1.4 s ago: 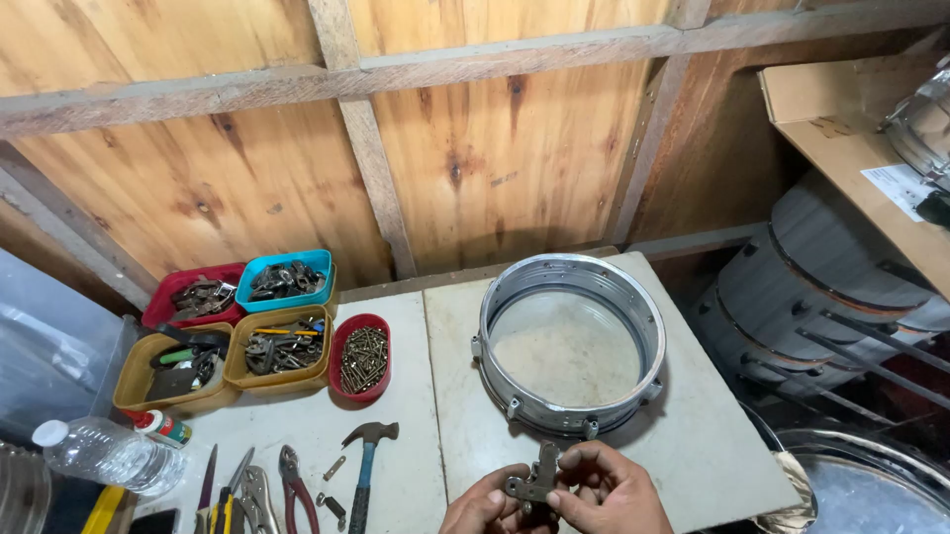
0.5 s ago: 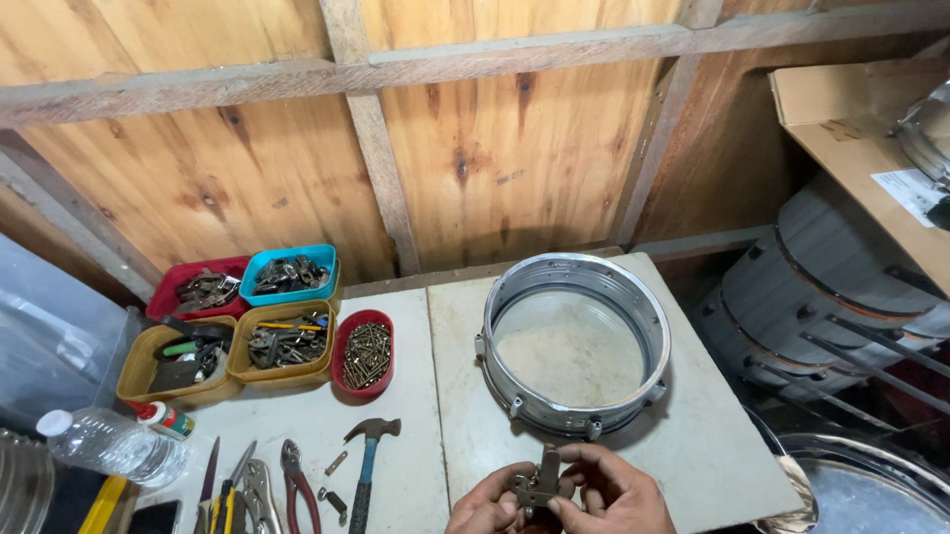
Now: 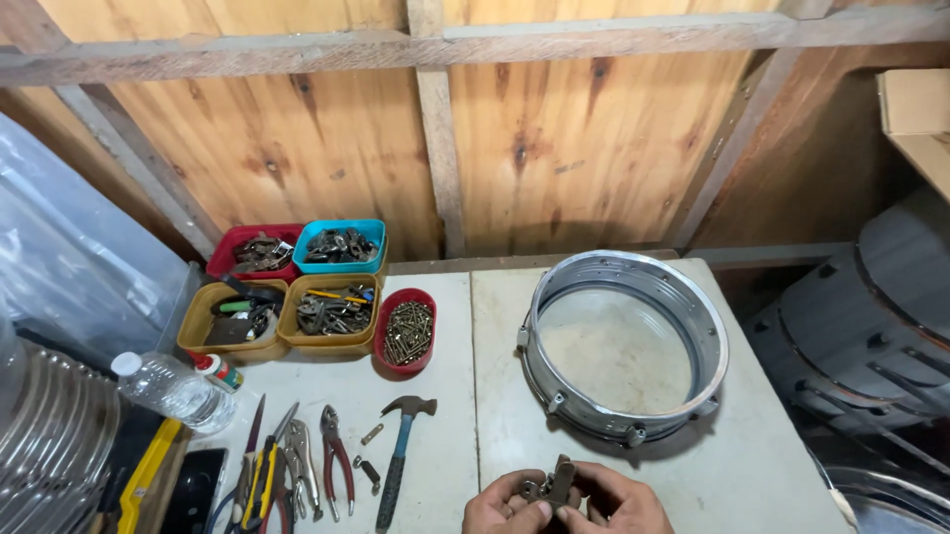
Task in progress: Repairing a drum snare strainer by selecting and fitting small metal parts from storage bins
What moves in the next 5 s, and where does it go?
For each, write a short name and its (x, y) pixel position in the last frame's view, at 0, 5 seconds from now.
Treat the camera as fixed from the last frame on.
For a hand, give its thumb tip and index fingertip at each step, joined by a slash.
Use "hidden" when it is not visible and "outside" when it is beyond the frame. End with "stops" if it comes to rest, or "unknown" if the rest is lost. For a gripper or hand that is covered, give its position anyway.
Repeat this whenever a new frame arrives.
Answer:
small red tub of screws: (404, 331) (433, 358)
left hand: (541, 505)/(547, 478) (455, 386)/(468, 359)

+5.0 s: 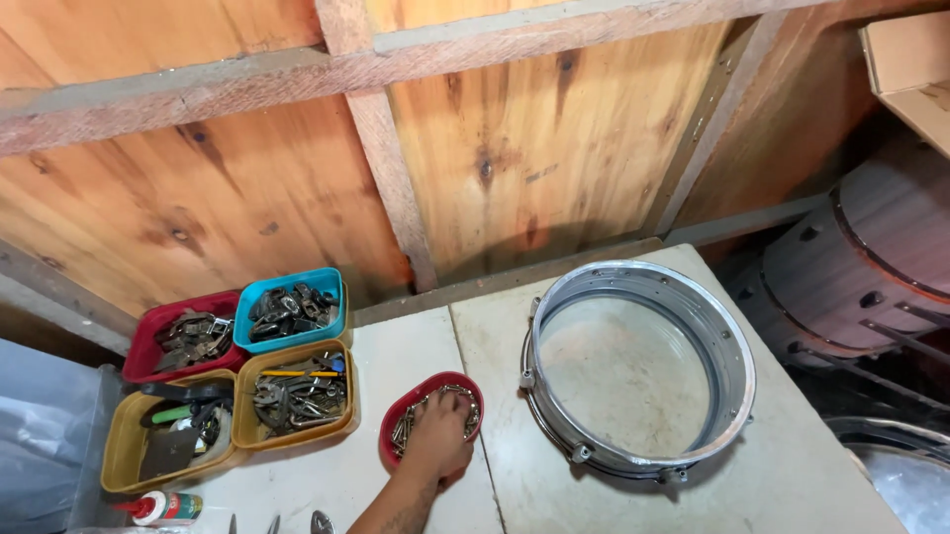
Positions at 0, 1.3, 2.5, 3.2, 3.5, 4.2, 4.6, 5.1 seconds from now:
small red tub of screws: (430, 424) (463, 460) stops
left hand: (461, 449)/(468, 411) (495, 454)/(495, 448) outside outside outside outside outside outside

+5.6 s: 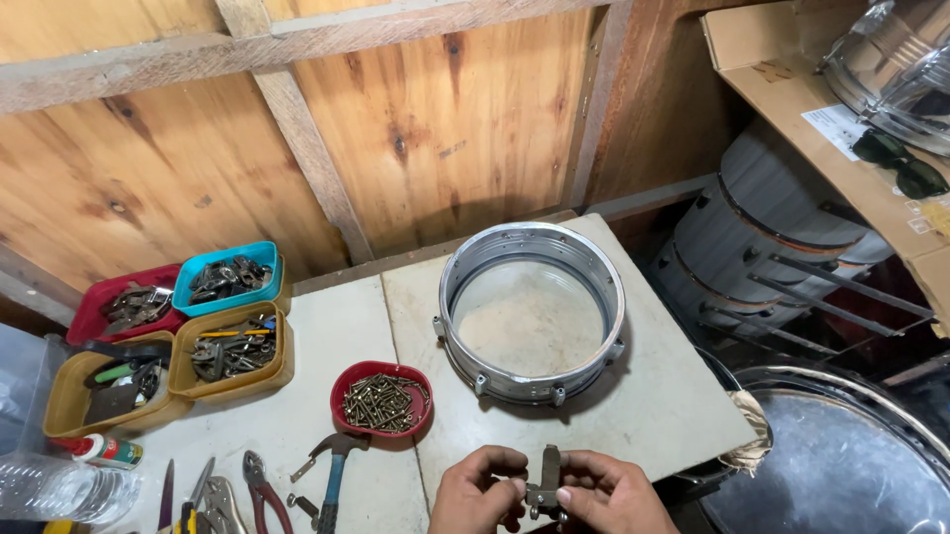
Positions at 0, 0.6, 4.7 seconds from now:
left hand: (520, 484)/(526, 465) (550, 512)/(532, 490) (555, 502)/(550, 496)
right hand: (560, 492)/(549, 460) (563, 518)/(561, 476) (568, 507)/(566, 459)

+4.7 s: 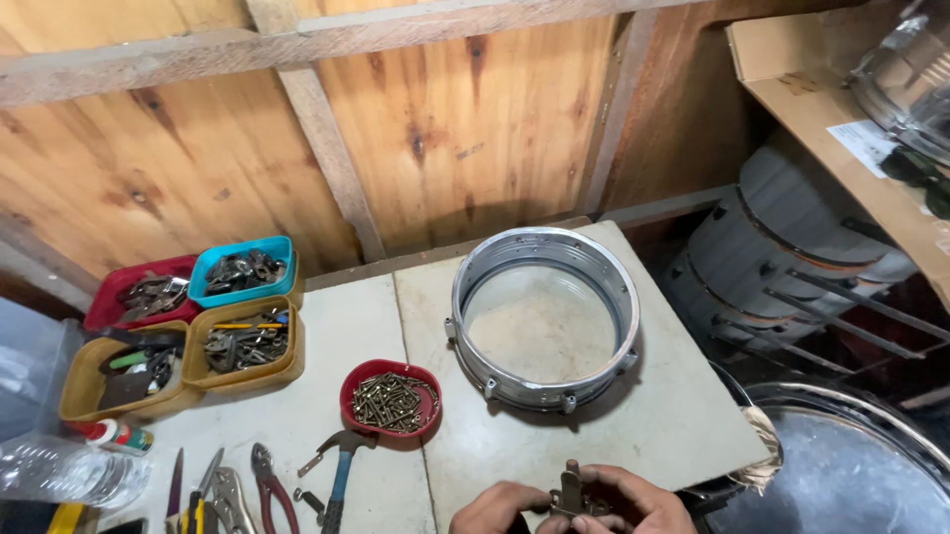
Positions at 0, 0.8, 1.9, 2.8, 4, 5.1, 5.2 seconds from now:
metal snare strainer: (568, 495) (521, 500) (543, 498) stops
left hand: (564, 512)/(558, 506) (513, 523)/(504, 510) (409, 408)/(403, 406) (536, 521)/(536, 497) (530, 522)/(533, 497) (532, 528)/(536, 506) (532, 527)/(537, 506)
right hand: (576, 518)/(574, 469) (528, 517)/(528, 479) (563, 497)/(540, 474) (569, 498)/(547, 473) (572, 509)/(550, 473) stops

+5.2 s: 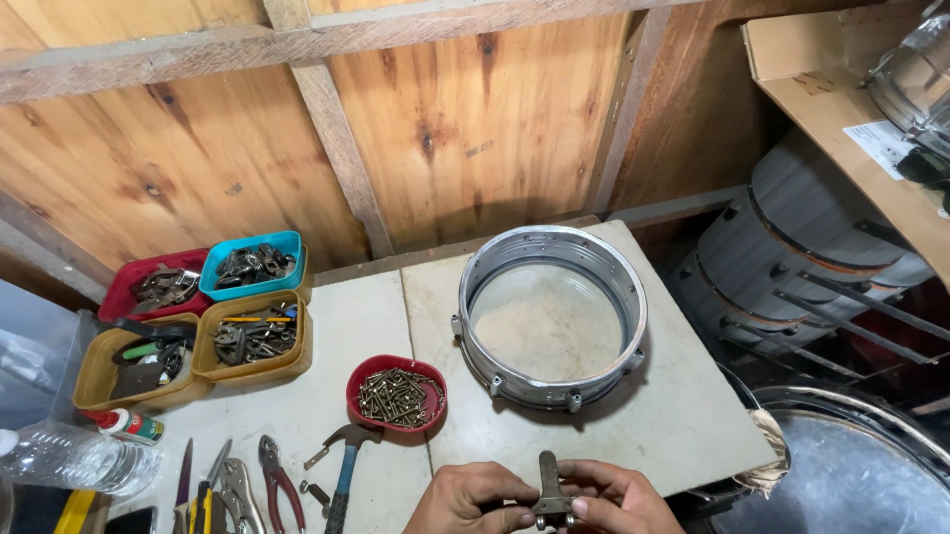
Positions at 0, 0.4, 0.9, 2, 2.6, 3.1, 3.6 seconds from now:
left hand: (535, 516)/(540, 496) (531, 514)/(534, 495) (532, 517)/(534, 492) (535, 517)/(537, 501) (537, 523)/(540, 505) (536, 525)/(541, 505) (459, 478)/(463, 472)

